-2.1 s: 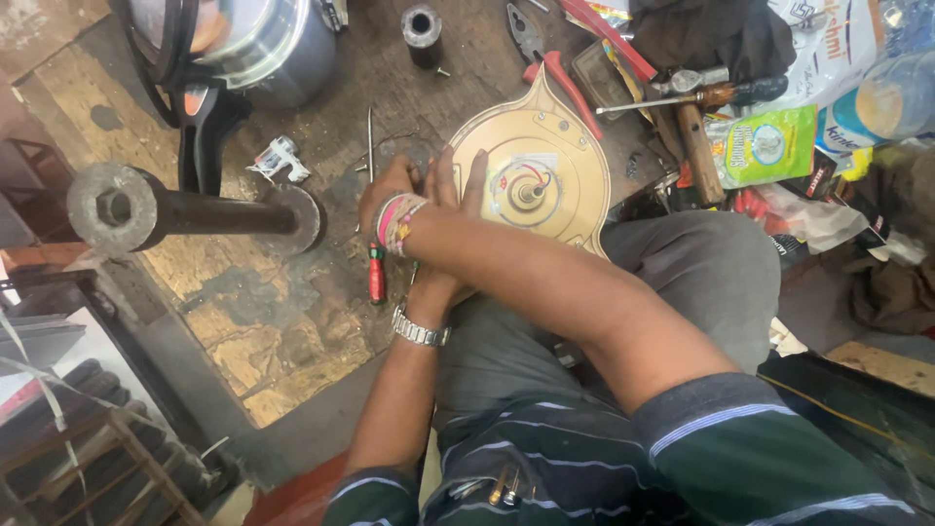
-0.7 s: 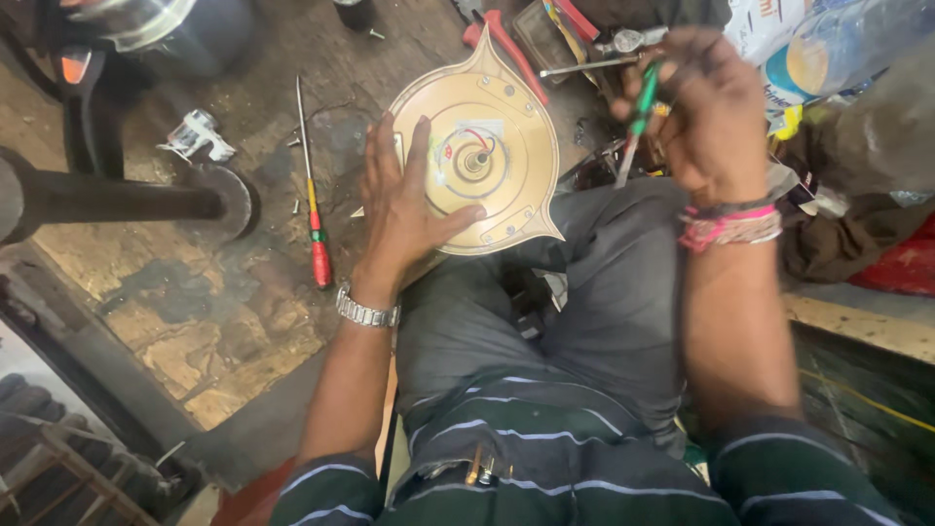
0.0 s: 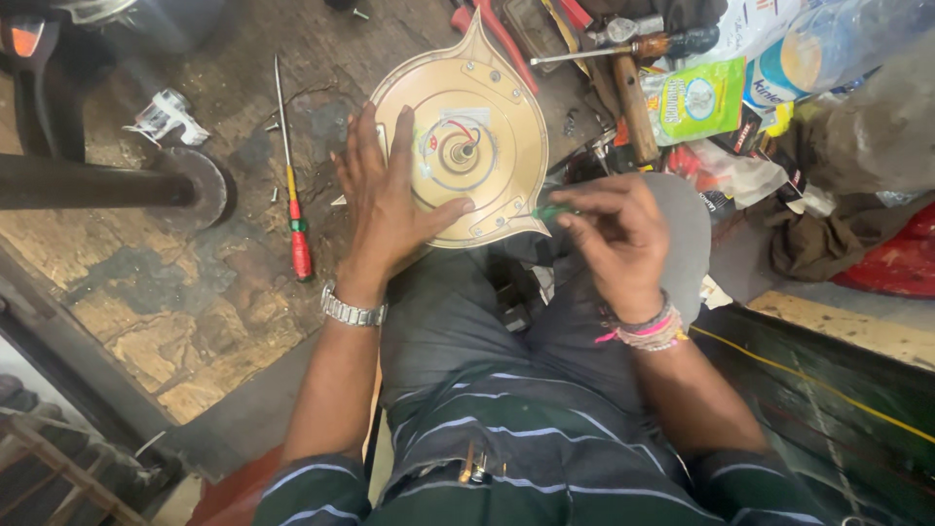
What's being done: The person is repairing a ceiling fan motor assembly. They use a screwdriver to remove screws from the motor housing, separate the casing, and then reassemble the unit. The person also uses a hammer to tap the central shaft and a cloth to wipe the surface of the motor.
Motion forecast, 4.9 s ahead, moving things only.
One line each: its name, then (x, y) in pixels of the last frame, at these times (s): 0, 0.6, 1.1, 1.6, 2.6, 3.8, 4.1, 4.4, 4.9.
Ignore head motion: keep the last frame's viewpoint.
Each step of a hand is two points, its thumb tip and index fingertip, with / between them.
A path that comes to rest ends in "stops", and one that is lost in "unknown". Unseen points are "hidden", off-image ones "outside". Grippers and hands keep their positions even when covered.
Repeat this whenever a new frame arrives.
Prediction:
green-handled screwdriver: (542, 213) (514, 226) (502, 224) (510, 227) hidden (508, 197) (505, 200) stops
wooden-handled hammer: (631, 88) (631, 88) (631, 88) (631, 88) (631, 88) (631, 88) (665, 32) (680, 33) (635, 26)
cream ceiling fan motor: (459, 149) (457, 150) (455, 149) (457, 148) (446, 127) (463, 130) (457, 131) stops
left hand: (468, 208)/(403, 110) (462, 212)/(403, 108) (463, 208)/(403, 104) (497, 130)/(461, 66) (470, 99)/(452, 45) (508, 209)/(508, 191) (503, 210)/(505, 192) (500, 211)/(501, 194) (497, 217)/(503, 204)
right hand: (563, 213)/(575, 199) (522, 236)/(529, 222) (513, 246)/(505, 232) (515, 240)/(504, 218) (502, 210)/(496, 196) (595, 100)/(632, 52) (626, 69)/(647, 38) (676, 18)/outside (604, 31)/outside

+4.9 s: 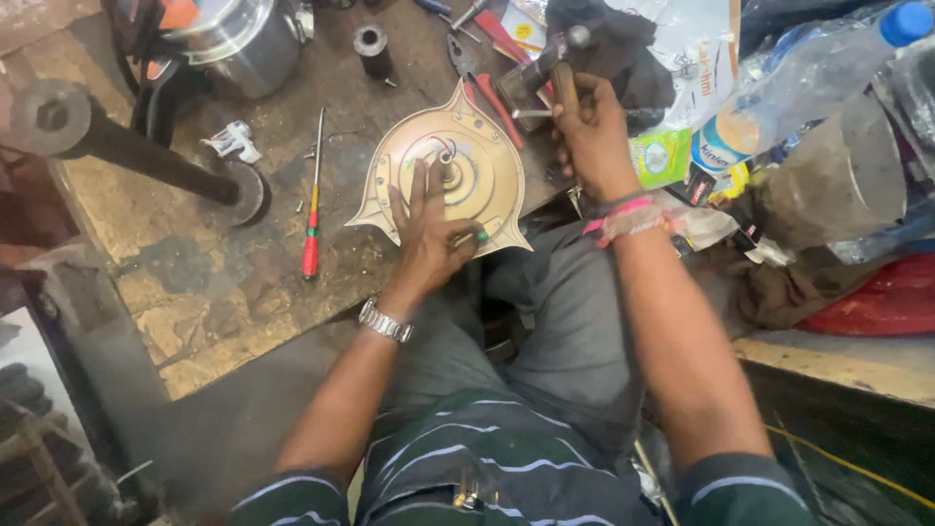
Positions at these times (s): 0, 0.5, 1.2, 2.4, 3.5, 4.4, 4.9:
wooden-handled hammer: (564, 91) (508, 131) (478, 132) (471, 160) (533, 126) (519, 135) (534, 140)
left hand: (475, 247)/(480, 234) (471, 245)/(477, 232) (474, 246)/(476, 231) (466, 248)/(471, 237) (461, 250)/(466, 240) stops
right hand: (556, 106)/(573, 75) (517, 174)/(524, 121) (498, 189)/(503, 129) (485, 209)/(488, 153) (533, 180)/(558, 123) (515, 185)/(538, 127) (507, 188)/(523, 133)

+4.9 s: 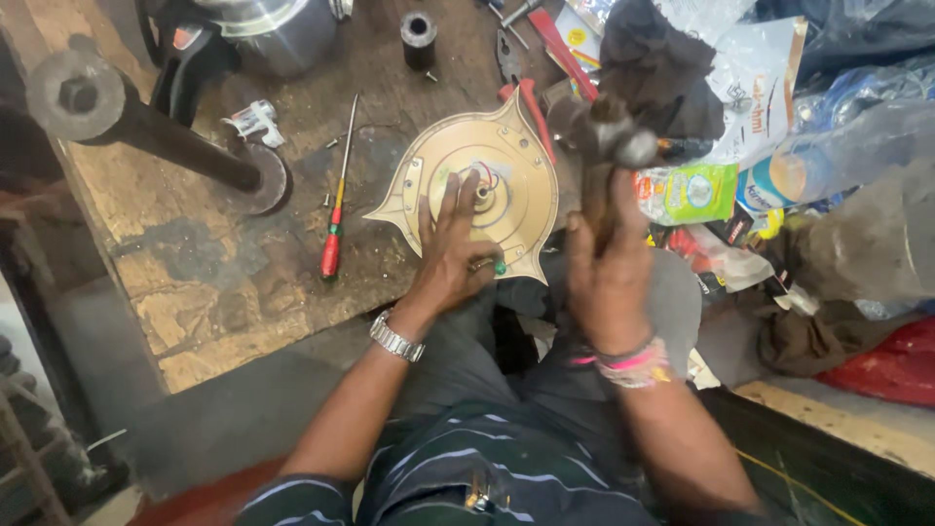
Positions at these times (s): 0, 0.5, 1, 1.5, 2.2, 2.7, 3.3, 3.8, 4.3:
green-handled screwdriver: (500, 267) (500, 264) (499, 263) (494, 263) (493, 264) (496, 269) (563, 185) (523, 239) (508, 251)
wooden-handled hammer: (602, 178) (521, 194) (656, 101) (659, 134) stops
left hand: (489, 272)/(495, 261) (490, 267)/(494, 258) (491, 270)/(498, 258) (489, 272)/(495, 257) (491, 271)/(493, 257) (488, 265)/(479, 261) (488, 267)/(487, 255) (483, 270)/(485, 237) (485, 269)/(484, 237)
right hand: (563, 222)/(594, 171) (536, 226)/(551, 170) (655, 132)/(673, 91) (516, 194)/(501, 174) (522, 215)/(509, 204) (505, 286)/(485, 272) (545, 199)/(550, 189) (521, 257)/(511, 242) (513, 266)/(496, 253)

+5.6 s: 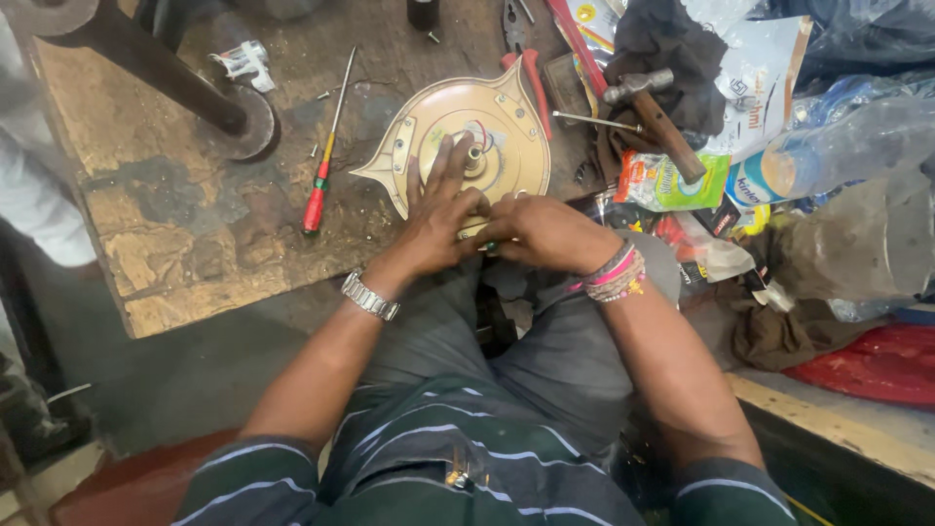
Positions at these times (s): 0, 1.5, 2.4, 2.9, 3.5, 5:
left hand: (483, 240)/(479, 213) (480, 243)/(484, 207) (482, 243)/(483, 205) (476, 247)/(480, 209) (464, 235)/(479, 200) (579, 481)/(568, 464)
right hand: (503, 251)/(480, 239) (496, 255)/(478, 236) (496, 260)/(476, 233) (501, 260)/(476, 220) (495, 266)/(482, 240) (488, 268)/(489, 249)

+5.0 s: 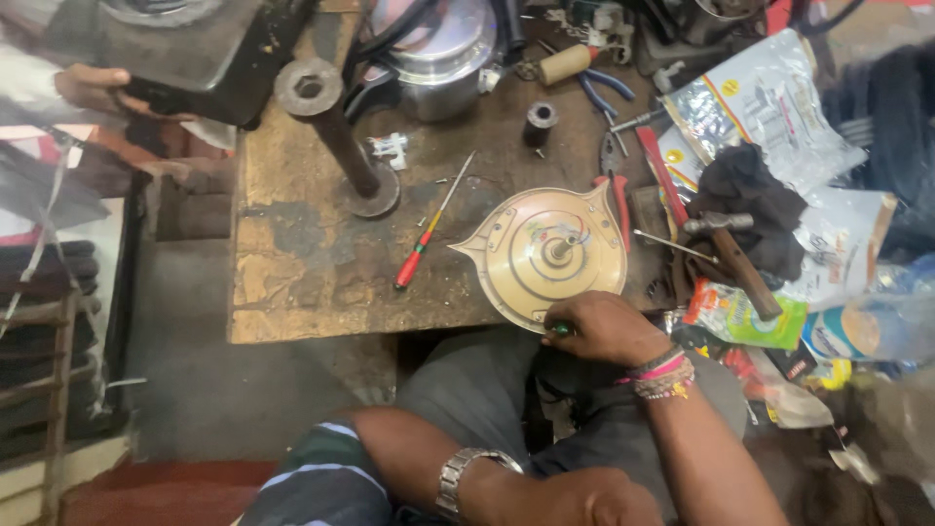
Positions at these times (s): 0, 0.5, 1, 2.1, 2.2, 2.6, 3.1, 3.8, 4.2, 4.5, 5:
steel pressure cooker: (434, 47) (434, 47) (434, 47) (434, 47) (434, 47) (434, 47) (434, 47) (490, 38) (553, 17) stops
small white plastic part: (387, 149) (387, 149) (387, 149) (387, 149) (382, 142) hidden hidden hidden (444, 131) stops

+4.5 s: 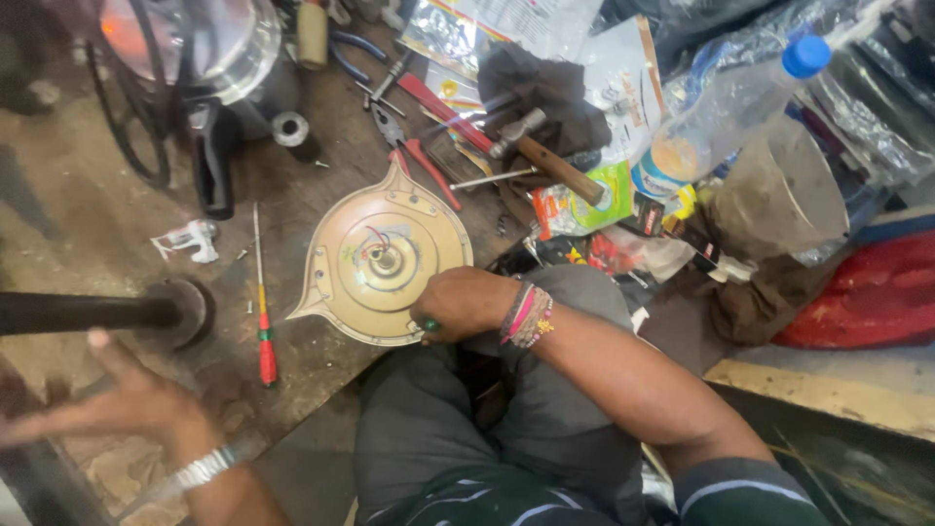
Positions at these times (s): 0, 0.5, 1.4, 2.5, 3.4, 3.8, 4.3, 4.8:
green-handled screwdriver: (430, 324) (430, 320) (432, 313) (439, 305) (481, 153) (492, 126) (457, 137) (462, 138)
flanged metal pipe stand: (88, 313) (87, 310) (349, 68) (347, 159) stops
left hand: (114, 335)/outside (118, 271)/(73, 282) (376, 56)/(361, 50) (408, 298)/(342, 230) (419, 244)/(365, 194) (417, 247)/(362, 198) stops
right hand: (432, 339)/(431, 325) (434, 337)/(430, 322) (434, 330)/(432, 316) (452, 317)/(422, 297) (489, 162)/(493, 150) (503, 138)/(508, 119) (470, 169)/(468, 153) (443, 279)/(401, 230)

